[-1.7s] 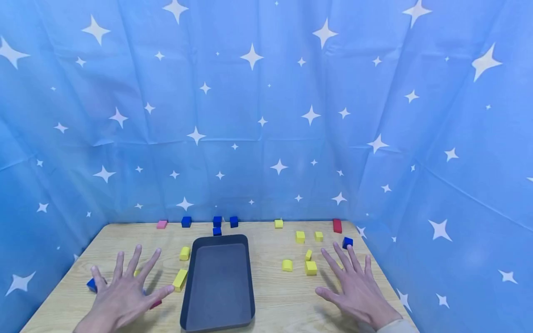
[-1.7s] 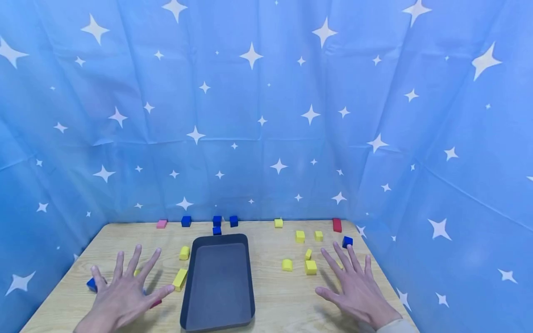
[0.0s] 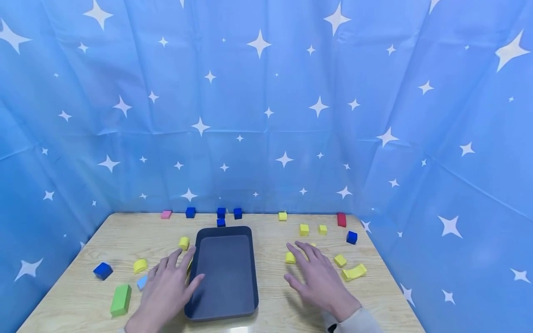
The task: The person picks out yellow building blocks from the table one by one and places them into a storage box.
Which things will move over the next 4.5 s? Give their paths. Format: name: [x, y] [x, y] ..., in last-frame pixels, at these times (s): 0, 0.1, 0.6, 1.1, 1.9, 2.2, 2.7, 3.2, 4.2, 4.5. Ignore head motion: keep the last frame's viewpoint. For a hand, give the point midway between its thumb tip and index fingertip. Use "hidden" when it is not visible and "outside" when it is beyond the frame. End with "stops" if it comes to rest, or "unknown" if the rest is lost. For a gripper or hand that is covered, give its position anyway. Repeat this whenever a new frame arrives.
dark gray storage tray: [223, 272] [223, 272] [223, 272] [227, 272] [239, 272] [247, 273] [255, 272] stops
left hand: [206, 263] [208, 265] [213, 271] [209, 274] [221, 274] [229, 275] [237, 271] [234, 265] stops
right hand: [293, 259] [290, 260] [273, 265] [263, 272] [276, 273] [282, 273] [289, 272] [289, 272] [300, 260] [313, 257]

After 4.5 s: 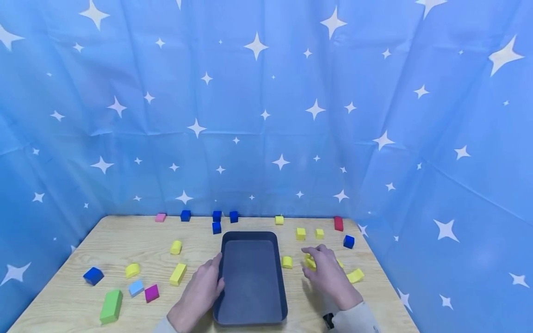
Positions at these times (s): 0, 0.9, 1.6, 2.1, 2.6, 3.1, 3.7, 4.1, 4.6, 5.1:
yellow cube block: [311, 264] [310, 266] [309, 265] [298, 261] [276, 265] [265, 283] [263, 288] stops
right hand: [310, 261] [312, 269] [310, 265] [299, 262] [277, 266] [267, 286] [266, 281] [272, 271] [283, 260] [290, 256]

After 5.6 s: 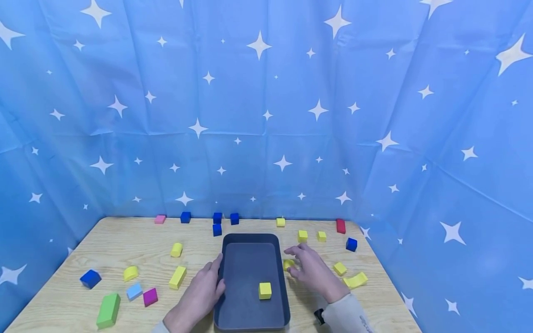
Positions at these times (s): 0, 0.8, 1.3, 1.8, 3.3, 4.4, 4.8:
yellow half-round block: [288, 265] [288, 265] [289, 266] [289, 263] [264, 267] stops
right hand: [292, 262] [292, 267] [293, 269] [293, 265] [269, 268] [278, 259] [286, 255]

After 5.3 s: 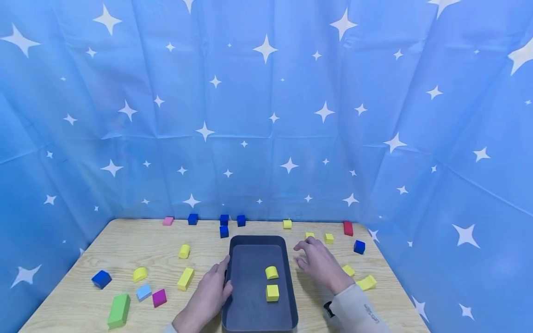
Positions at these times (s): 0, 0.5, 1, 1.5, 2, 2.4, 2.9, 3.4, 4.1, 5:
small yellow wedge block: hidden hidden hidden [317, 259] [318, 260] [318, 260] [315, 260] [310, 259] [299, 260] [285, 274]
right hand: [302, 257] [309, 259] [315, 259] [319, 261] [321, 262] [320, 263] [318, 263] [313, 261] [301, 264] [288, 279]

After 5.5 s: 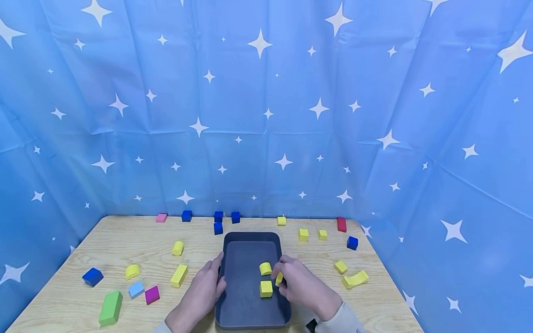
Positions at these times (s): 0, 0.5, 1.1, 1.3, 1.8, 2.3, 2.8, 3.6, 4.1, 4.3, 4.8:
small yellow block: [341, 266] [341, 266] [341, 266] [341, 266] [341, 266] [341, 266] [339, 266] [336, 265] [331, 264] [327, 261] [312, 254]
right hand: [282, 284] [280, 282] [284, 274] [288, 271] [306, 265] [332, 263] [338, 266] [336, 265] [332, 265] [329, 262] [313, 255]

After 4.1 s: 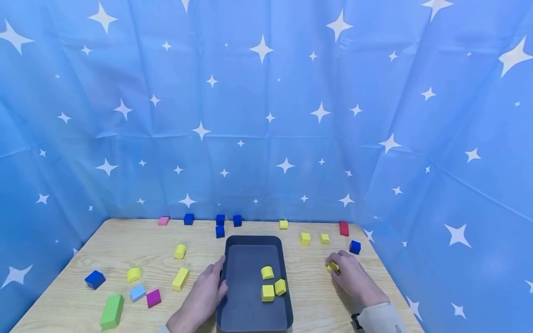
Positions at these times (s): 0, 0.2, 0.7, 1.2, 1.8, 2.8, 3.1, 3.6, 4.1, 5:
small yellow block: [333, 267] [329, 265] [313, 257] [299, 260] [276, 282] [259, 307] [260, 308] [262, 310] stops
right hand: [334, 269] [331, 266] [315, 259] [301, 263] [278, 287] [261, 315] [261, 316] [262, 316] [264, 312] [275, 297]

